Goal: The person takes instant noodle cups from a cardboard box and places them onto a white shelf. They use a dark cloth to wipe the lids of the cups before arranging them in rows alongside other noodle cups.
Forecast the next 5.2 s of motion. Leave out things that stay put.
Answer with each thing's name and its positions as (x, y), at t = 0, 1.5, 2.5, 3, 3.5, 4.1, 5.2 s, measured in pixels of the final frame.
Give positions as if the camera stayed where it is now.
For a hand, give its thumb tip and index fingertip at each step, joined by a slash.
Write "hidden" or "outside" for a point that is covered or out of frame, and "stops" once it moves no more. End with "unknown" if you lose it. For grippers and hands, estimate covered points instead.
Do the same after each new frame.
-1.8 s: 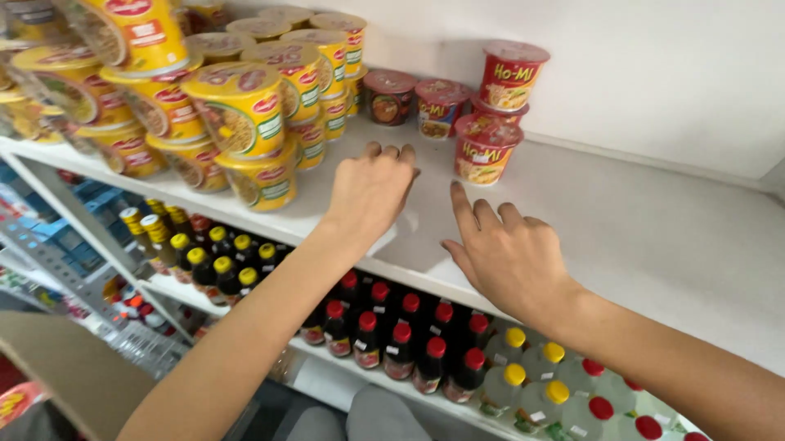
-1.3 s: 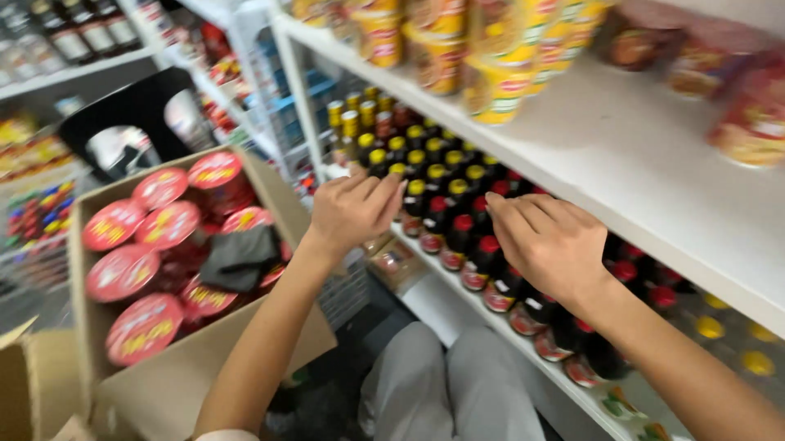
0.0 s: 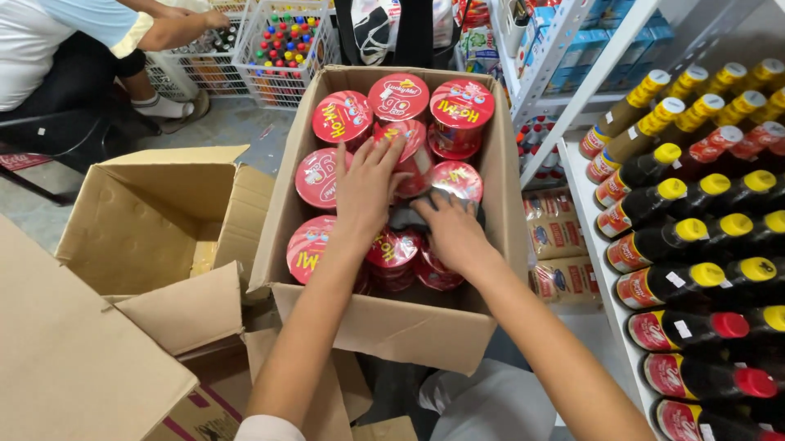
dark grey cloth: (420, 211) (489, 151) (500, 149) (513, 158) (437, 179) (427, 204) (434, 221)
red Ho-Mi noodle cup: (406, 154) (456, 209) (454, 196) (437, 182) (412, 203) (390, 148) (689, 350)
left hand: (403, 173)/(399, 135) (431, 199)/(443, 175) (455, 237)/(442, 163) (431, 213)/(419, 144) (409, 208)/(414, 144) (419, 180)/(361, 115) (623, 386)/(648, 227)
right hand: (434, 237)/(415, 202) (505, 174)/(473, 161) (510, 178)/(485, 161) (519, 180)/(513, 160) (431, 223)/(431, 171) (425, 218)/(447, 168) (640, 373)/(741, 306)

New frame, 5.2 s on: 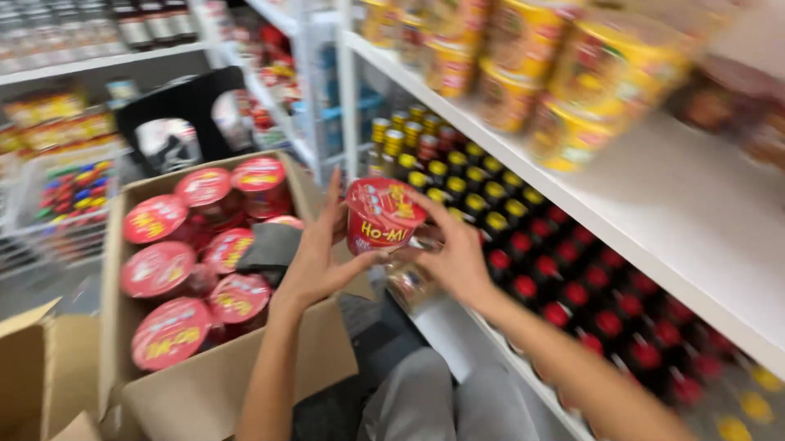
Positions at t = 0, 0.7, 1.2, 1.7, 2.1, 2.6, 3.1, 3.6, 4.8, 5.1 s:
red Ho-Mi noodle cup: (383, 218) outside outside outside outside outside outside outside outside hidden
left hand: (383, 261)/(339, 172) outside outside outside outside outside outside outside (543, 234)/(539, 212) (340, 204)/(337, 202)
right hand: (398, 254)/(412, 193) outside outside outside outside outside outside outside (640, 307)/(652, 252) (468, 268)/(457, 232)

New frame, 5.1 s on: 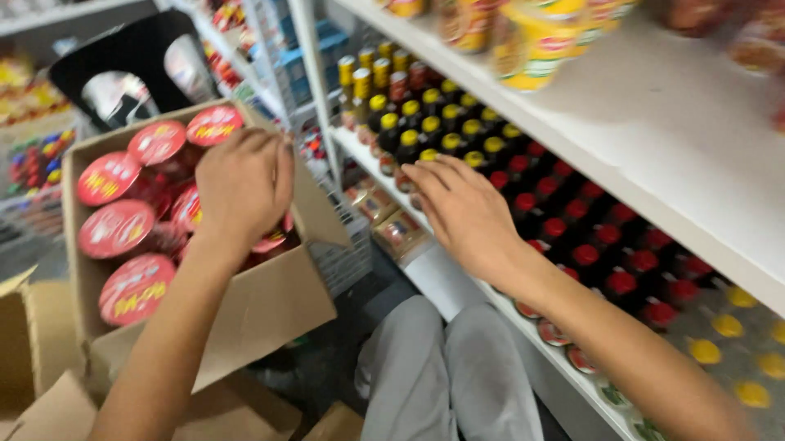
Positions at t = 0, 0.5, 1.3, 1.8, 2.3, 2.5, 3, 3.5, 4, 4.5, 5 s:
dark grey cloth: (244, 209) (244, 209) (233, 208) (208, 178) (225, 141) (190, 147) (222, 146) (258, 131) (243, 156) (254, 168) (260, 171)
black noodle cup with red lid: (119, 230) (119, 230) (119, 230) (127, 213) (161, 169) (162, 173) (206, 198) (220, 168) (202, 173) (219, 176) (179, 146)
left hand: (289, 148)/(288, 147) (104, 205)/(104, 188) (80, 218)/(31, 175) (152, 214)/(66, 187) (155, 171)/(118, 140) (162, 165)/(145, 135) (167, 181)/(170, 157) (176, 164)/(139, 158) (202, 180)/(163, 158) (183, 178)/(167, 146) (207, 175)/(109, 128)
right hand: (423, 204)/(409, 167) (254, 207)/(238, 187) (243, 230)/(204, 215) (220, 191)/(180, 164) (210, 163)/(212, 129) (163, 172)/(168, 130) (227, 155)/(206, 161) (235, 147)/(237, 140) (218, 173)/(226, 147) (249, 150)/(224, 152) (257, 144)/(245, 151)

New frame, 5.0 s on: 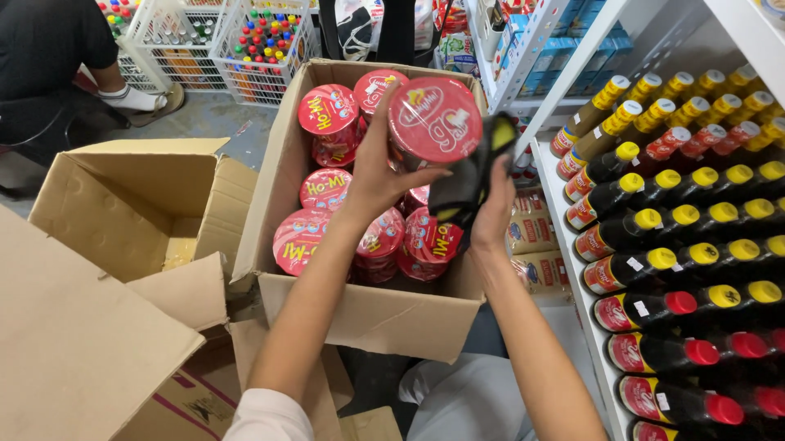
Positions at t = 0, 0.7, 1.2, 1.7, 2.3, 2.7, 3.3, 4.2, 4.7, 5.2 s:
dark grey cloth: (472, 178) (423, 149) (408, 183) (395, 215) stops
black noodle cup with red lid: (433, 126) (396, 170) (363, 109) (384, 157) (552, 259) outside hidden hidden hidden outside
left hand: (447, 176)/(394, 84) (408, 185)/(413, 112) (394, 141)/(333, 73) (339, 122)/(381, 125) (503, 184)/(552, 181) (753, 426)/(775, 315) unknown
right hand: (503, 160)/(478, 154) (427, 192)/(430, 147) (417, 213)/(415, 173) (402, 225)/(465, 153) (556, 344)/(706, 277) outside unknown

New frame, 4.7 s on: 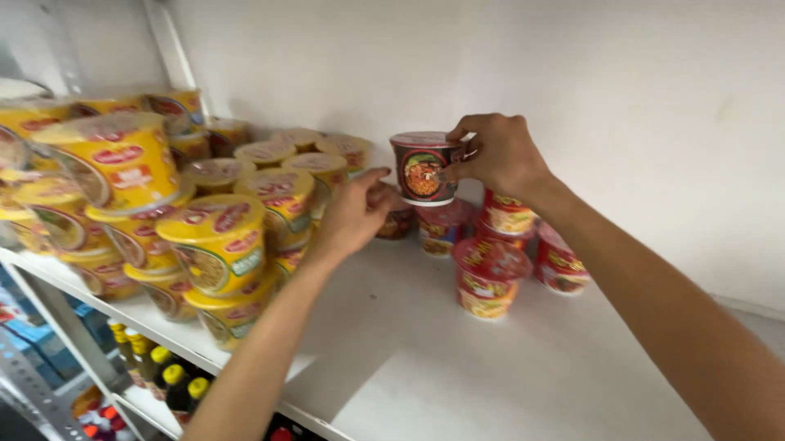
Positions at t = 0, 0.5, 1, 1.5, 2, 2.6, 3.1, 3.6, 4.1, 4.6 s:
black noodle cup with red lid: (426, 168) (399, 165) (402, 173) (399, 174) (406, 176) (406, 176) hidden hidden hidden hidden
left hand: (395, 193)/(389, 167) (380, 232)/(376, 191) (386, 242)/(379, 199) (390, 241)/(379, 196) (383, 263)/(378, 253) (185, 438)/(187, 416) outside outside outside outside
right hand: (446, 177)/(455, 139) (409, 178)/(419, 148) (412, 187)/(422, 160) (406, 207)/(425, 146) (439, 246)/(439, 187) (284, 432)/(268, 362) outside outside outside outside

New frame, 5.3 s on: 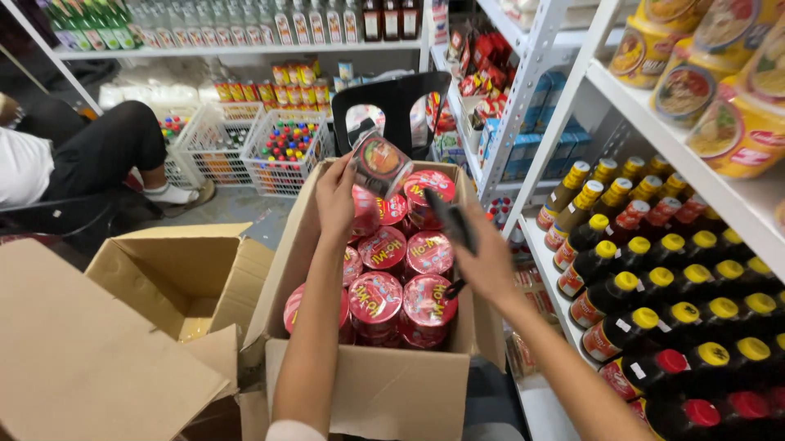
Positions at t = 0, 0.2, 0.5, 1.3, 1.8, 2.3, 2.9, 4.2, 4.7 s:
dark grey cloth: (451, 223) (496, 215) (480, 231) (464, 246) (473, 251) (465, 259) (477, 268) (427, 274) (436, 280)
black noodle cup with red lid: (379, 164) (398, 206) (436, 249) (438, 265) (434, 269) (428, 258) (434, 268) (396, 261) (385, 248)
left hand: (353, 164)/(359, 154) (367, 194)/(376, 183) (405, 246)/(415, 234) (399, 255)/(417, 239) (395, 253)/(416, 253) (429, 268)/(415, 247) (439, 294)/(416, 244) (402, 289)/(402, 243) (418, 269)/(351, 238)
right hand: (456, 240)/(462, 204) (489, 226)/(504, 196) (472, 250)/(490, 204) (477, 248)/(445, 246) (459, 267)/(456, 252) (442, 273)/(464, 249) (490, 267)/(451, 252) (421, 300)/(424, 276) (421, 293)/(449, 253)

